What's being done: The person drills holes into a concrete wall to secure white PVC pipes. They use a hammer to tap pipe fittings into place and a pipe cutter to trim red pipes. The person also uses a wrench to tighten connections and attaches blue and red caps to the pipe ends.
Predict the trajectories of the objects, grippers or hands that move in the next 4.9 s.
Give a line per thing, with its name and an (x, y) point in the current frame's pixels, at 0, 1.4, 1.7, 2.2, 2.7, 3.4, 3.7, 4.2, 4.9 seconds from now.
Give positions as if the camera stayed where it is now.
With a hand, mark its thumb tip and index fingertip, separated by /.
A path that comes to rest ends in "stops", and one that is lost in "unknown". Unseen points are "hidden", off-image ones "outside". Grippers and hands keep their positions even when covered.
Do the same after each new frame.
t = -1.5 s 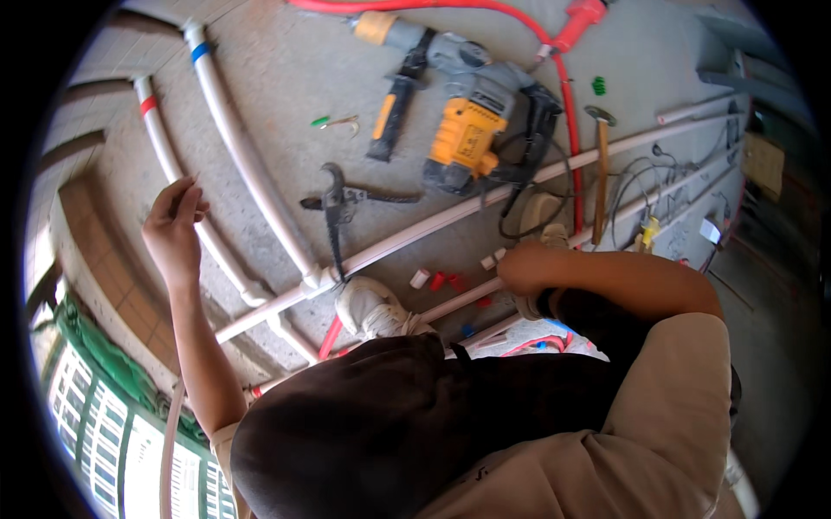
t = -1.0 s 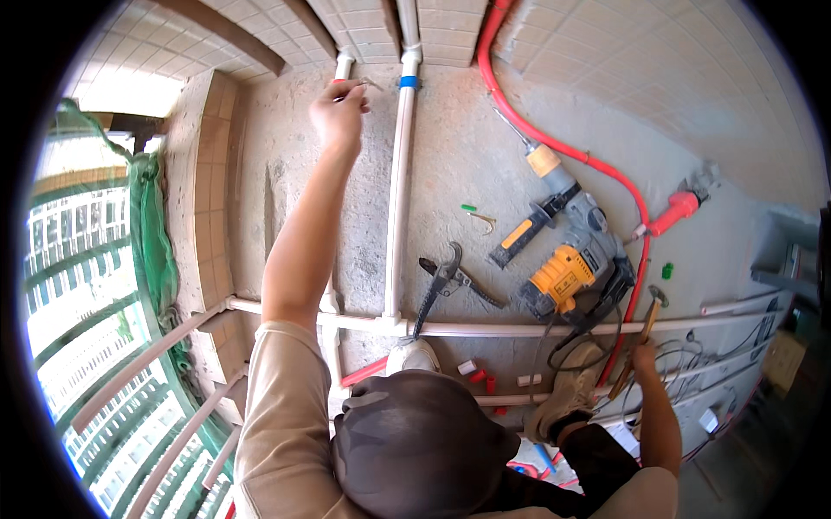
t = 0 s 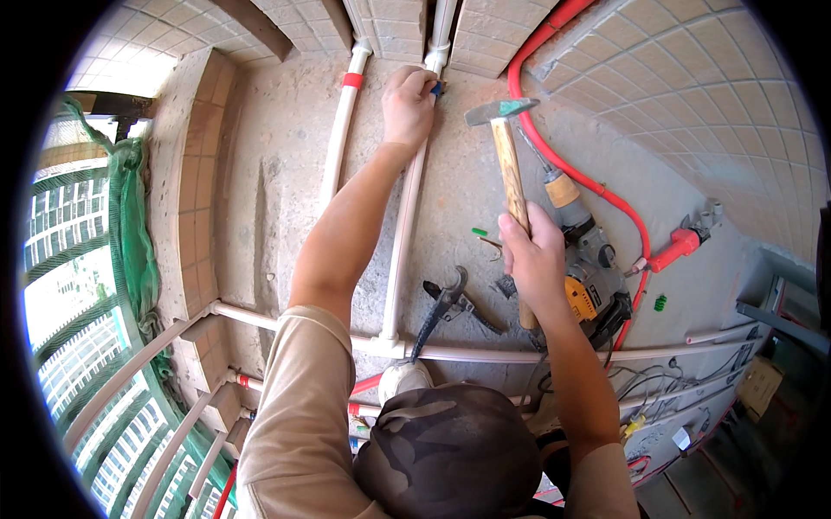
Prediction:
wooden-handled hammer: (512, 186) (473, 129) (470, 128) (493, 104) (472, 131) (564, 190) (536, 215) (501, 226) (493, 240)
metal pipe hook nail: (492, 244) (492, 244) (492, 244) (492, 244) (492, 244) (381, 142) (333, 103) (340, 79) (349, 68)
left hand: (431, 83)/(434, 78) (436, 117)/(425, 109) (439, 116)/(429, 110) (438, 115)/(430, 113) (437, 117)/(429, 113) (483, 243)/(487, 233) (325, 97)/(324, 85) (336, 78)/(335, 78) (346, 72)/(352, 66)
right hand: (506, 218)/(502, 216) (473, 159)/(484, 142) (472, 162)/(484, 143) (486, 146)/(498, 129) (476, 163)/(487, 147) (550, 219)/(549, 211) (526, 234)/(523, 225) (499, 247)/(498, 234) (494, 260)/(495, 247)

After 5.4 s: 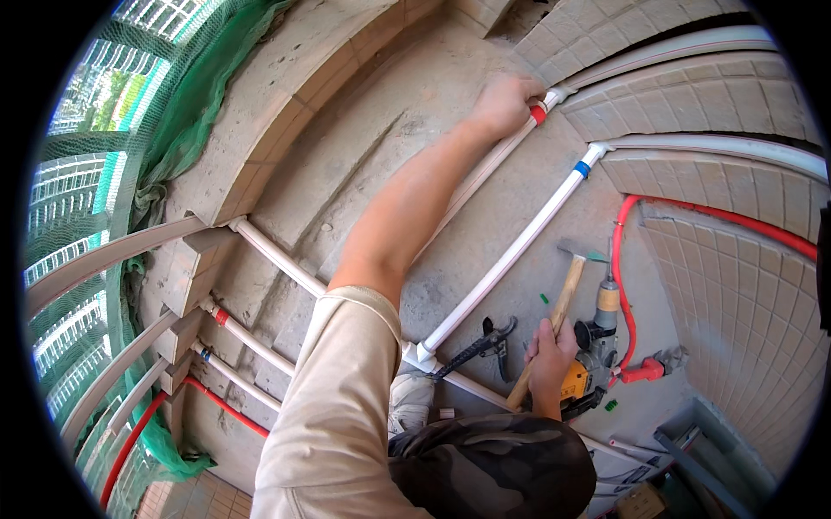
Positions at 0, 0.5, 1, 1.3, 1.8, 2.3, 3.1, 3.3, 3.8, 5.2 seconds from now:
wooden-handled hammer: (560, 309) (580, 136) (550, 147) (546, 149) (560, 139) (552, 143) (617, 400) (603, 389) (579, 393) (606, 429)
left hand: (528, 100)/(538, 97) (523, 104)/(529, 72) (518, 137)/(513, 119) (516, 145)/(509, 138) (518, 144)/(510, 139) (523, 141)/(514, 134) (384, 325)/(380, 345) (387, 309)/(387, 326) (436, 393)/(420, 391) (371, 428)/(357, 431)
right hand: (547, 321)/(548, 308) (563, 178)/(579, 159) (549, 181)/(563, 161) (545, 181)/(561, 161) (550, 174)/(564, 158) (550, 168)/(559, 160) (605, 425)/(612, 420) (595, 410)/(602, 401) (585, 413)/(596, 401) (582, 437)/(588, 436)

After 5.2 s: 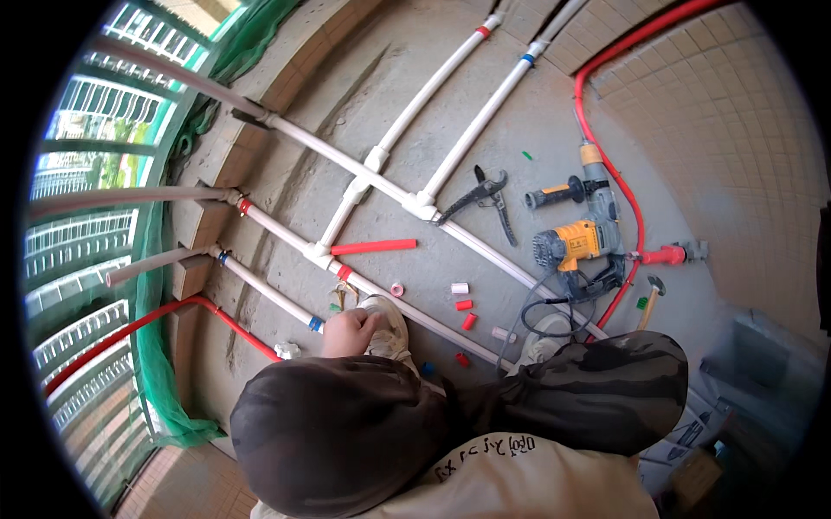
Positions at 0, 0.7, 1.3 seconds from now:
yellow and grey rotary hammer drill: (592, 231) (600, 229) (620, 214)
left hand: (378, 318)/(365, 329) (380, 287)/(360, 285) (498, 243)/(488, 220)
right hand: (624, 347)/(631, 348) (600, 279)/(590, 279) (683, 248)/(683, 210)

